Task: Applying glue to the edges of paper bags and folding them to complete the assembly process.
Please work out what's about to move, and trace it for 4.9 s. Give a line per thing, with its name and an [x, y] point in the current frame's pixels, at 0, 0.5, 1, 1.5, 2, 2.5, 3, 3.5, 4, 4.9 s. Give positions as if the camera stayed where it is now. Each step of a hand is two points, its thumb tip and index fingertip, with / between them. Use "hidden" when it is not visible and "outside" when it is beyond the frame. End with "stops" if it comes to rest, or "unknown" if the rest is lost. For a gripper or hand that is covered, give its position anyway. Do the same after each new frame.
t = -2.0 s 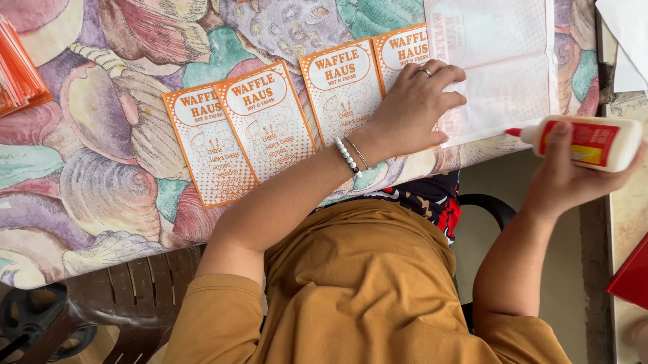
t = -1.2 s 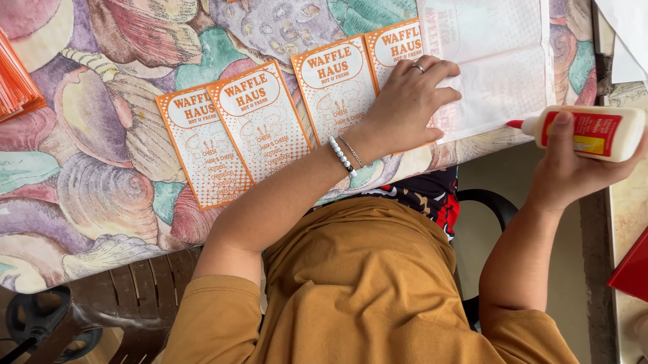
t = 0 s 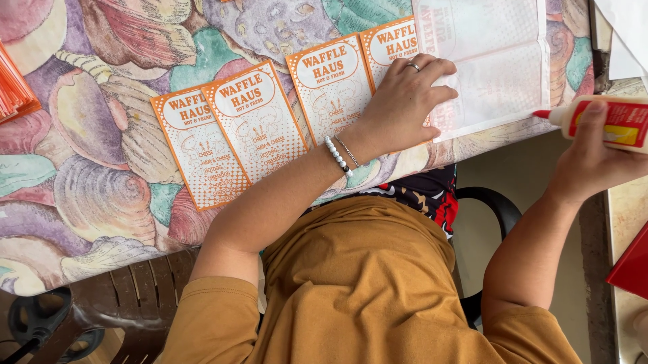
white glue bottle with red nozzle: [607, 122] [633, 120] outside outside outside stops
orange and white Waffle Haus paper bag: [483, 53] [487, 51] [498, 53] [485, 58] [495, 74] [556, 147] [520, 155] [535, 214] [500, 211] [479, 218]
left hand: [434, 133]/[452, 99] [434, 132]/[453, 98] [464, 59]/[465, 12] [443, 65]/outside [434, 54]/[473, 13] [476, 163]/[558, 122] [477, 219]/[497, 150] [535, 193]/[517, 193] [479, 193]/[477, 180] [456, 190]/[453, 185]
right hand: [603, 100]/[624, 111] [643, 104]/outside unknown

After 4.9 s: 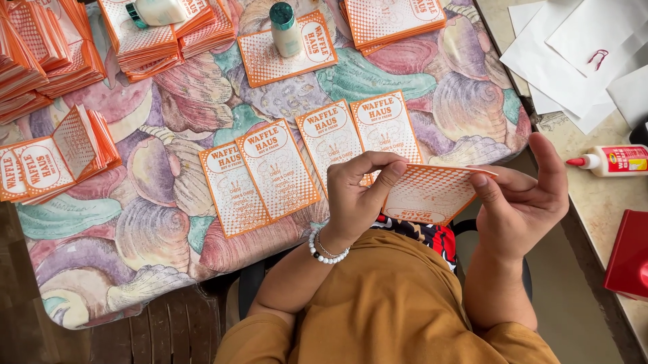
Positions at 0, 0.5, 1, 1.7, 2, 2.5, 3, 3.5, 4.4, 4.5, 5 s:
orange and white Waffle Haus paper bag: [430, 192] [422, 185] [403, 167] [437, 170] [440, 171] [446, 176] [410, 164] [412, 159] [390, 149] [391, 151] [395, 155]
left hand: [402, 164]/[402, 164] [412, 161]/[413, 161] [364, 143]/[366, 145] [387, 155]/[386, 152] [374, 154]/[374, 147] [379, 155]/[377, 153] [395, 152]/[394, 152] [362, 141]/[361, 142] [331, 135]/[330, 132] [333, 135]/[332, 132] [339, 133]/[338, 133]
right hand: [475, 174]/[539, 138] [436, 166]/[445, 151] [493, 164]/[507, 123] [498, 189]/[534, 113] [504, 155]/[558, 124] [513, 156]/[571, 130] [413, 161]/[424, 139] [515, 124]/[512, 133] [448, 125]/[475, 96] [449, 126]/[470, 101] [457, 121]/[467, 113]

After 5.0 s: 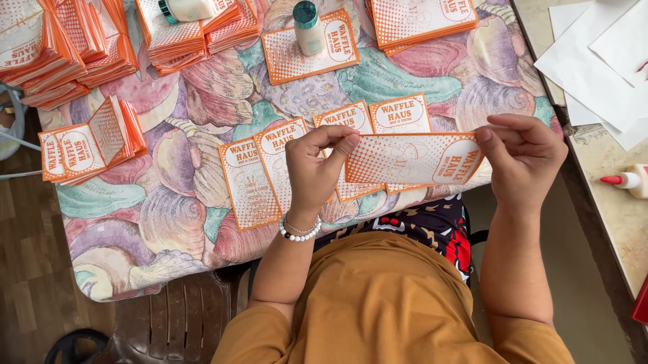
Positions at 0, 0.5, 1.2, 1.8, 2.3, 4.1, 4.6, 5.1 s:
white glue bottle with red nozzle: [634, 180] [634, 180] [634, 180] [634, 180] [634, 180] [645, 173] [644, 166] [645, 162]
orange and white Waffle Haus paper bag: [413, 159] [447, 92] [523, 83] stops
orange and white Waffle Haus paper bag: [401, 119] [401, 119] [404, 143] [425, 149] [443, 152] [445, 116] [449, 115] [457, 112]
left hand: [355, 135]/[354, 134] [384, 118]/[384, 115] [411, 186]/[412, 178] [428, 195]/[424, 196] [423, 185]/[420, 189] [441, 140]/[435, 132] [440, 145]/[456, 123] [438, 151]/[456, 125]
right hand: [482, 128]/[494, 121] [457, 169]/[478, 118] [522, 119]/[581, 84] [463, 163]/[469, 147] [458, 161]/[473, 141] outside [633, 154]/outside [643, 180]/[641, 185]

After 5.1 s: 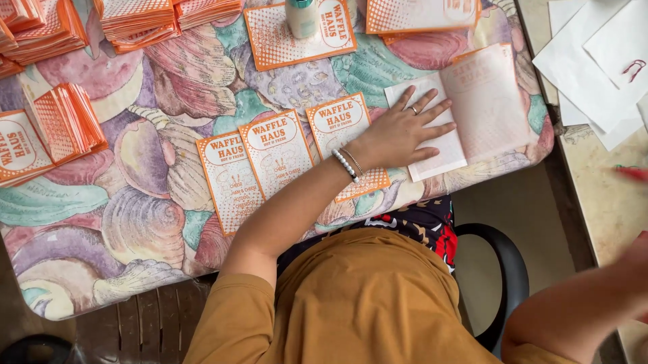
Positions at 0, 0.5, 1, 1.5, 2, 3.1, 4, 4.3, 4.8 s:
white glue bottle with red nozzle: [638, 174] [469, 171] [501, 145] [502, 145] [503, 145] [517, 144] [541, 148] [560, 168] [464, 179]
orange and white Waffle Haus paper bag: [456, 113] [459, 110] [459, 109] [456, 116] [456, 116] [454, 121] [445, 123] [446, 126] [455, 119]
orange and white Waffle Haus paper bag: [421, 13] [421, 13] [421, 13] [421, 5] outside [423, 7] stops
left hand: [436, 153]/[455, 127] [428, 167]/[455, 131] [428, 126]/[453, 107] [417, 43]/[414, 12] [451, 35]/[439, 0] [441, 130]/[464, 107] [425, 160]/[446, 121] [437, 154]/[459, 122] [412, 167]/[436, 137]
right hand: [628, 188]/[626, 193] [446, 168]/[456, 174] [487, 139]/[494, 138] [487, 136]/[493, 139] [485, 138]/[489, 146] [503, 136]/[513, 130] [529, 144]/[538, 137] [543, 157]/[549, 160] [437, 179]/[454, 174]

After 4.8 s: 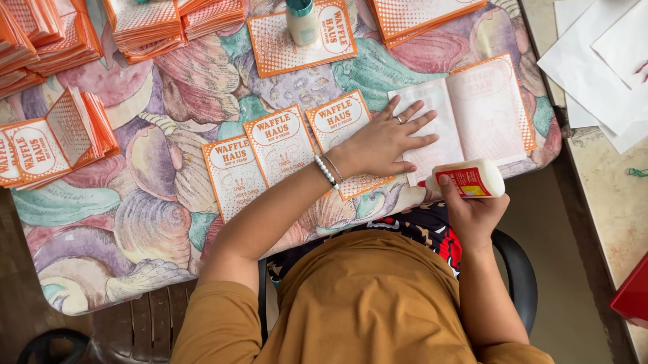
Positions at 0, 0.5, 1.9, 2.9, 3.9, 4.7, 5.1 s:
white glue bottle with red nozzle: [468, 180] [450, 184] [486, 181] [506, 177] [526, 174] [552, 172] [528, 181]
left hand: [415, 168]/[438, 138] [410, 175]/[435, 139] [409, 174]/[435, 136] [410, 174]/[435, 136] [409, 175]/[435, 136] [411, 169]/[433, 135] [429, 155]/[444, 126]
right hand: [440, 181]/[458, 175] [430, 181]/[445, 177] [468, 168]/[475, 183] [490, 165]/[504, 172] [508, 162]/[520, 170] [541, 164]/[548, 162] [516, 174]/[521, 167]

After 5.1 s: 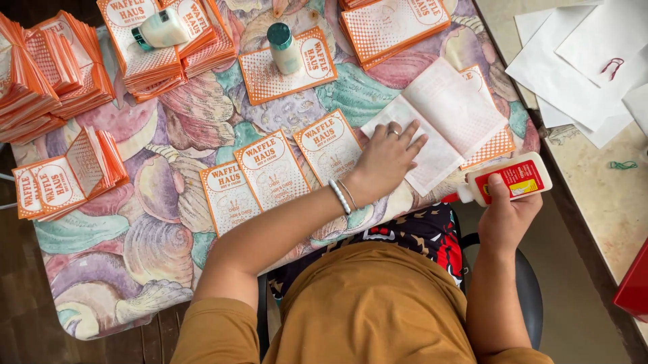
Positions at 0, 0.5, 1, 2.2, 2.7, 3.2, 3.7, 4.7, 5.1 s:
white glue bottle with red nozzle: [506, 181] [515, 192] [539, 186] [462, 185] [477, 182] [485, 180] [493, 179] stops
orange and white Waffle Haus paper bag: [433, 125] [441, 123] [432, 124] [412, 122] [412, 124] [413, 123] [416, 123] [442, 127] [442, 127]
left hand: [414, 164]/[424, 136] [400, 164]/[411, 139] [404, 171]/[416, 150] [407, 186]/[414, 147] [406, 185]/[414, 147] [406, 186]/[414, 146] [406, 185]/[414, 147] [375, 72]/[383, 51] unknown
right hand: [494, 175]/[499, 168] [510, 184]/[506, 182] [533, 177]/[532, 187] [439, 174]/[450, 184] [456, 169]/[468, 176] [464, 169]/[481, 178] [472, 168]/[495, 179] [472, 166]/[479, 174] [469, 170]/[478, 179]

